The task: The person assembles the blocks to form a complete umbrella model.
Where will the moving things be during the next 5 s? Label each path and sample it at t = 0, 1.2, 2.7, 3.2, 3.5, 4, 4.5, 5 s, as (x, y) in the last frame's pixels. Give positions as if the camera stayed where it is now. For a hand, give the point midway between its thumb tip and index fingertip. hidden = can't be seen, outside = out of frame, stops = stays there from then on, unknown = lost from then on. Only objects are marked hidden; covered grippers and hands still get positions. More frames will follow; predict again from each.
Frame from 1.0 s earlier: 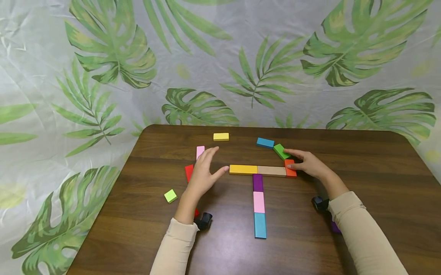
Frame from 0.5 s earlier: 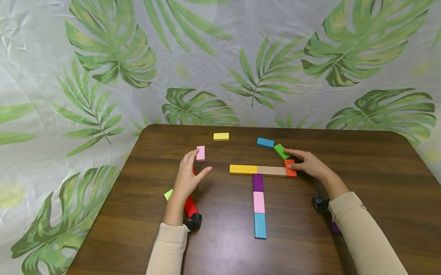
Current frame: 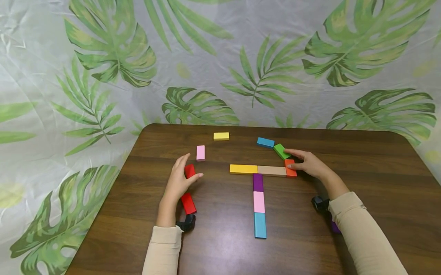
red rectangular block: (190, 171) (190, 172) (206, 158) (216, 160) (219, 163) stops
left hand: (200, 163) (196, 169) (212, 158) (221, 160) (225, 163) (227, 164) stops

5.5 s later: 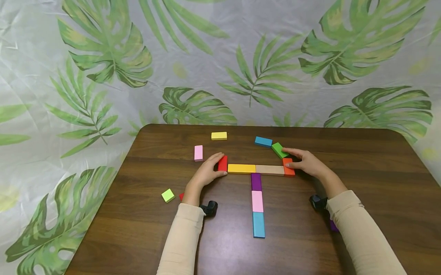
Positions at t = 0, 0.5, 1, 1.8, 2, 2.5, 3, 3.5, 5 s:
pink rectangular block: (198, 153) (198, 153) (198, 153) (198, 153) (198, 153) (199, 153) (199, 153) (200, 153) (217, 143)
left hand: (229, 163) (229, 163) (230, 162) (209, 150) (205, 151) (203, 154) (203, 155) (202, 154) (218, 144)

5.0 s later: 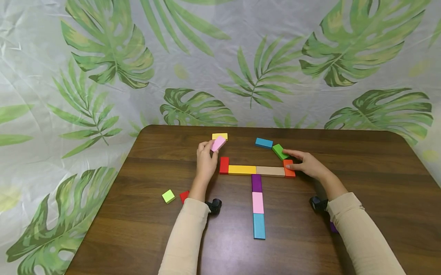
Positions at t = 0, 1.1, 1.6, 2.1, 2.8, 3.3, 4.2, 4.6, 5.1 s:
pink rectangular block: (218, 144) (232, 145) (235, 146) (235, 149) (234, 149) stops
left hand: (219, 145) (232, 146) (235, 147) (235, 150) (235, 150) (233, 150) stops

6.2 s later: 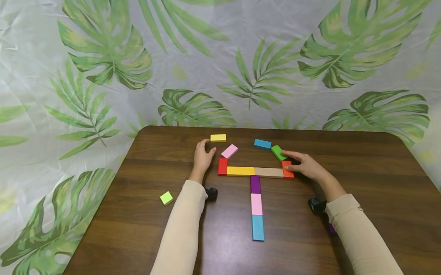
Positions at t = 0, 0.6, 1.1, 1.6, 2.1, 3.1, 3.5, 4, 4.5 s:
short yellow block: (218, 138) (218, 138) (219, 140) (219, 140) (220, 141) (231, 134) (239, 136) (243, 139) (244, 142)
left hand: (216, 144) (216, 141) (218, 144) (219, 141) (219, 143) (230, 138) (237, 138) (242, 141) (242, 142)

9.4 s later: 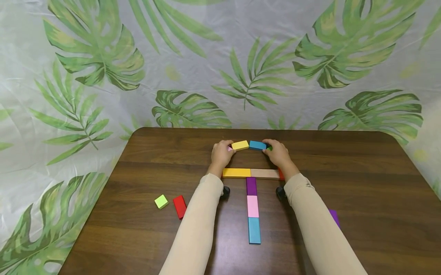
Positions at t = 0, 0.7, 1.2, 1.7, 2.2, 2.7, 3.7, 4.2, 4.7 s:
bright purple block: (335, 217) (335, 217) (335, 217) (335, 217) (335, 217) (335, 217) (335, 217) (330, 227) (330, 227)
left hand: (238, 146) (237, 131) (226, 129) (211, 150) (198, 177) (191, 195) (185, 206) stops
right hand: (265, 145) (265, 133) (286, 133) (304, 157) (314, 186) (326, 204) (336, 218) (333, 220) (333, 220)

